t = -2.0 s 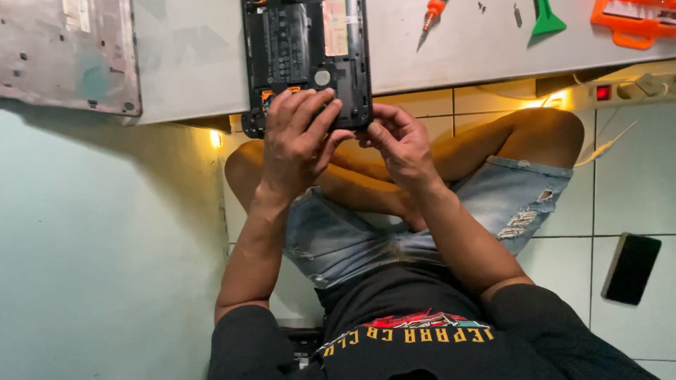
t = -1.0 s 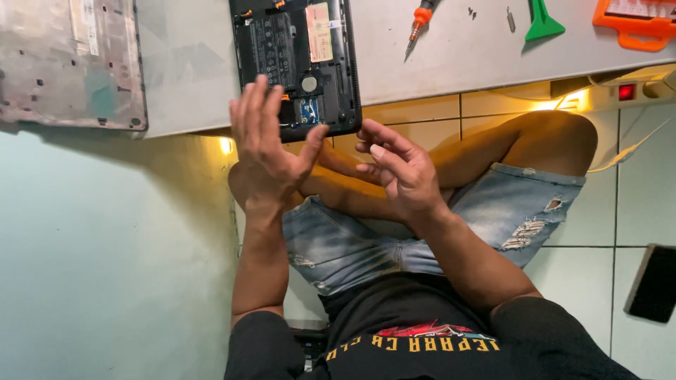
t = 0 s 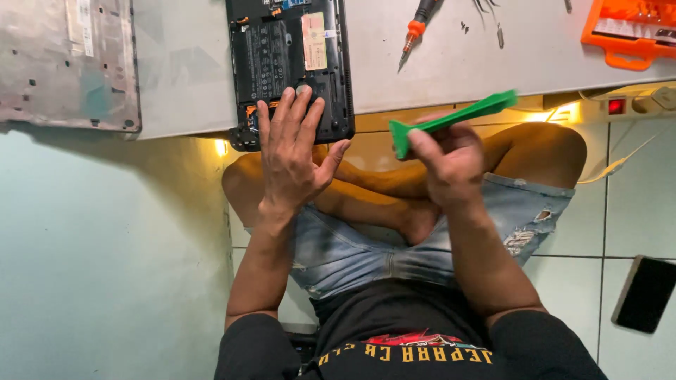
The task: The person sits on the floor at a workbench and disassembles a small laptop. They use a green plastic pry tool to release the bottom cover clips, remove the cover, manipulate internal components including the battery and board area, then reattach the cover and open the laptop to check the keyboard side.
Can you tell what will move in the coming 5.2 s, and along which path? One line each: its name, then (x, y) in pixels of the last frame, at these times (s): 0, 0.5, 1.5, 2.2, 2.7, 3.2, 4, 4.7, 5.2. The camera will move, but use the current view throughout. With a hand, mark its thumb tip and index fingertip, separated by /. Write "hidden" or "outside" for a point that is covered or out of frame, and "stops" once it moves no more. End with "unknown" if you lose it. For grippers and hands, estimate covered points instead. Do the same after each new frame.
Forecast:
small black laptop with exposed internals: (288, 49) (290, 49) (291, 52) (296, 50) (298, 51) (293, 50) (295, 69) (307, 94) (314, 107)
green plastic pry tool: (452, 118) (404, 134) (387, 161) (404, 155) (401, 154) (393, 158) (405, 148) (403, 152) (395, 155)
left hand: (350, 141)/(322, 102) (349, 141)/(323, 102) (337, 143)/(325, 106) (340, 144)/(323, 116) (310, 137)/(283, 103) (297, 139)/(231, 87) (305, 150)/(244, 129) (307, 147)/(253, 132) (307, 146)/(255, 131)
right hand: (410, 134)/(417, 123) (372, 136)/(377, 125) (357, 149)/(364, 137) (369, 146)/(375, 133) (364, 146)/(370, 132) (361, 148)/(371, 131) (396, 140)/(399, 131) (395, 145)/(399, 135) (388, 147)/(394, 137)

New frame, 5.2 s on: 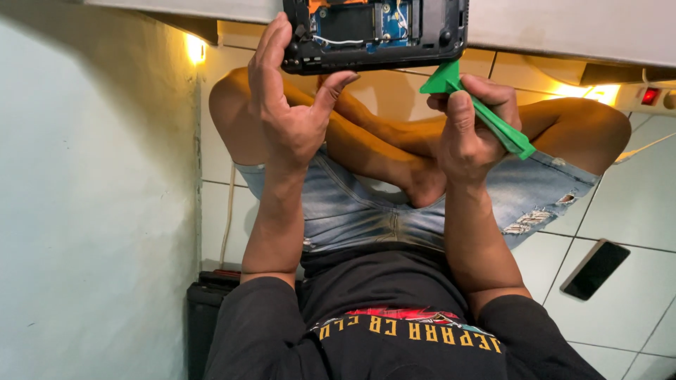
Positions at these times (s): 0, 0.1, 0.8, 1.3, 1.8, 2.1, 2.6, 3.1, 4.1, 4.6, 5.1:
small black laptop with exposed internals: (376, 15) (375, 16) (395, 10) outside outside (418, 2) (400, 54) (404, 10) (403, 5) outside outside
green plastic pry tool: (482, 110) (486, 104) (618, 48) (648, 32) (639, 35) (603, 69) (562, 96) (521, 112) (489, 91) (485, 82) (487, 73)
left hand: (349, 71)/(286, 32) (341, 70)/(285, 29) (379, 58)/outside (377, 49)/outside (381, 61)/outside (385, 92)/(336, 40) (383, 97)/(350, 63) (386, 95)/(350, 64) (384, 97)/(349, 64) (468, 58)/(450, 44) (458, 50)/(466, 28)
right hand: (463, 97)/(466, 84) (470, 93)/(472, 82) (604, 24)/(595, 24) (623, 3)/(602, 7) (611, 8)/(601, 14) (567, 40)/(563, 33) (543, 64)/(539, 77) (487, 74)/(518, 43) (473, 65)/(519, 21) (463, 63)/(518, 21) (464, 60)/(522, 21)

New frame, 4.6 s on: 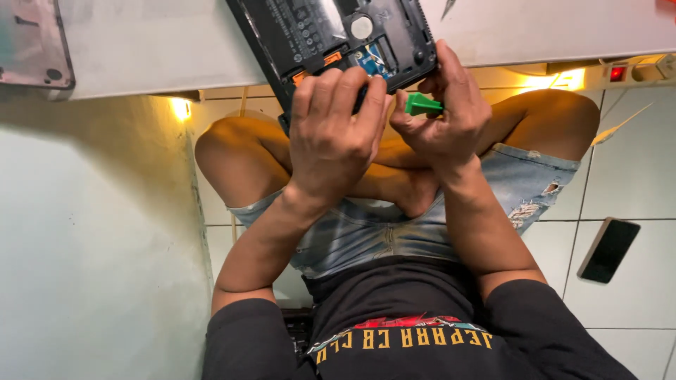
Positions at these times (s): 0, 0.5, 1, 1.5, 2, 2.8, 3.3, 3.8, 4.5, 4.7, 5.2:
small black laptop with exposed internals: (322, 17) (325, 13) (324, 4) (330, 13) (325, 10) (330, 2) (330, 17) (325, 24) (324, 17) stops
green plastic pry tool: (424, 104) (425, 96) (429, 105) (465, 97) (500, 62) (520, 104) (463, 124) (429, 150) (434, 149) (448, 140) (439, 140)
left hand: (395, 92)/(378, 82) (388, 85)/(390, 65) (390, 89)/(387, 74) (392, 88)/(388, 77) (387, 93)/(390, 78) (386, 83)/(382, 73) (372, 107)/(354, 92) (360, 112)/(337, 94) (354, 115)/(343, 93) (364, 117)/(344, 90) (372, 111)/(356, 85)
right hand: (401, 91)/(439, 48) (401, 89)/(444, 46) (400, 89)/(444, 45) (433, 79)/(440, 43) (459, 79)/(426, 39) (517, 89)/(464, 89) (429, 93)/(450, 62) (396, 115)/(396, 99) (396, 117)/(400, 101) (412, 106)/(413, 89) (404, 102)/(403, 89)

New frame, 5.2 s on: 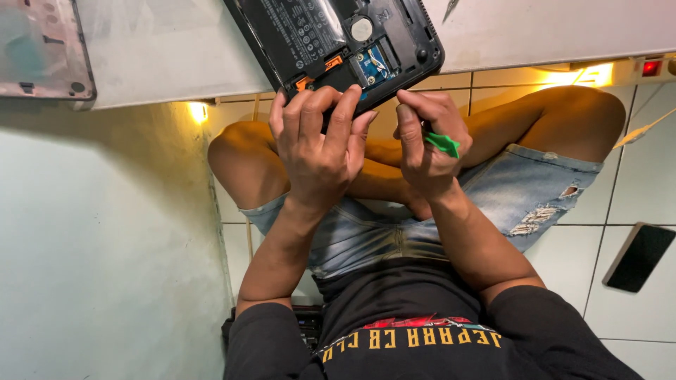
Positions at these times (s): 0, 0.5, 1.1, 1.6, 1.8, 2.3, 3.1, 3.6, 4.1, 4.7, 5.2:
small black laptop with exposed internals: (323, 19) (324, 18) (328, 26) (332, 27) (328, 22) (320, 0) outside (326, 6) (328, 12) (327, 23) (333, 23)
green plastic pry tool: (441, 142) (454, 138) (445, 109) (427, 112) (429, 107) (444, 102) (507, 104) (483, 98) (481, 113) (464, 108) (466, 104)
left hand: (372, 115)/(356, 88) (374, 115)/(358, 89) (353, 120)/(325, 90) (356, 120)/(321, 92) (332, 125)/(287, 90) (338, 130)/(291, 107) (394, 90)/(379, 81) (390, 101)/(378, 91) (393, 102)/(380, 93) (371, 115)/(377, 90) (377, 112)/(369, 89)
right hand: (405, 104)/(404, 92) (412, 99)/(406, 92) (407, 86)/(443, 38) (419, 90)/(452, 73) (422, 84)/(464, 49) (420, 73)/(467, 48) (525, 87)/(465, 90) (478, 88)/(459, 85) (482, 99)/(465, 95) (464, 104)/(449, 91) (469, 101)/(451, 90)

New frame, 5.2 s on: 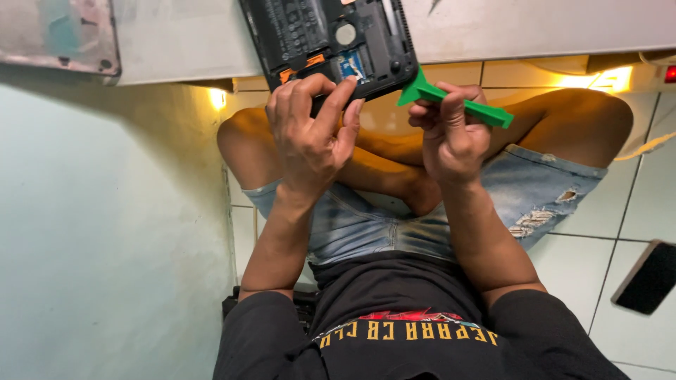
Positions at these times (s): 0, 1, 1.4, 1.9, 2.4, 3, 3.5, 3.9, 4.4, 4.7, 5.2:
small black laptop with exposed internals: (319, 19) outside (319, 17) (322, 27) (322, 24) (322, 25) (321, 22) (320, 20) (319, 23) (324, 33) (331, 38)
green plastic pry tool: (455, 102) (424, 136) (434, 107) (437, 109) (436, 108) (434, 108) (430, 110) (427, 117) (410, 129) (410, 122) (410, 118)
left hand: (359, 104)/(352, 81) (344, 109)/(320, 78) (373, 100)/(356, 80) (367, 96)/(355, 86) (365, 96)/(359, 81) (371, 91)/(356, 84) (372, 88)/(354, 85) (371, 93)/(355, 88) (371, 90)/(353, 85) (352, 79)/(353, 85) (333, 123)/(325, 87)
right hand: (457, 100)/(442, 89) (386, 123)/(403, 108) (425, 105)/(418, 91) (429, 109)/(422, 97) (431, 108)/(423, 97) (428, 107)/(421, 96) (420, 109)/(417, 96) (411, 115)/(411, 104) (387, 125)/(389, 115) (397, 121)/(396, 109) (389, 116)/(391, 104)

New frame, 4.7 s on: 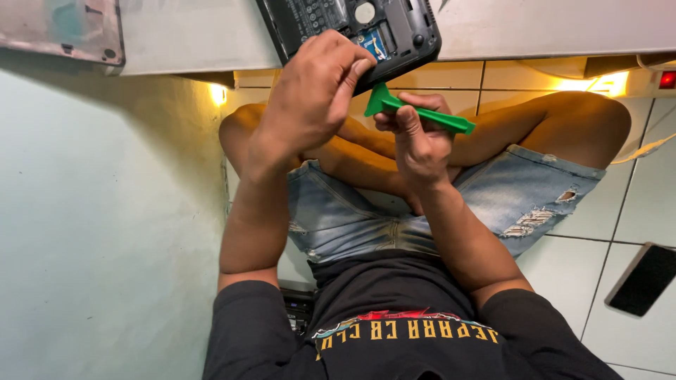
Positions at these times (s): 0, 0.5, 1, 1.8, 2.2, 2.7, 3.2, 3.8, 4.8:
small black laptop with exposed internals: (340, 15) (345, 23) (352, 29) (350, 36) (364, 31) (380, 26) (382, 20) (380, 21) outside
green plastic pry tool: (419, 113) (418, 110) (403, 111) (408, 115) (414, 117) (430, 108) (432, 115) (442, 111) (451, 107)
left hand: (367, 63)/(367, 70) (342, 111)/(336, 73) (340, 102)/(336, 75) (323, 103)/(299, 80) (351, 91)/(325, 79) (363, 93)/(352, 64) (363, 96)/(353, 64) (364, 96)/(353, 65) (377, 100)/(366, 74)
right hand: (406, 112)/(405, 100) (398, 107)/(399, 96) (388, 107)/(388, 99) (393, 112)/(395, 101) (399, 110)/(402, 105) (420, 92)/(426, 98) (418, 98)/(424, 97) (422, 90)/(432, 83) (428, 95)/(453, 97)

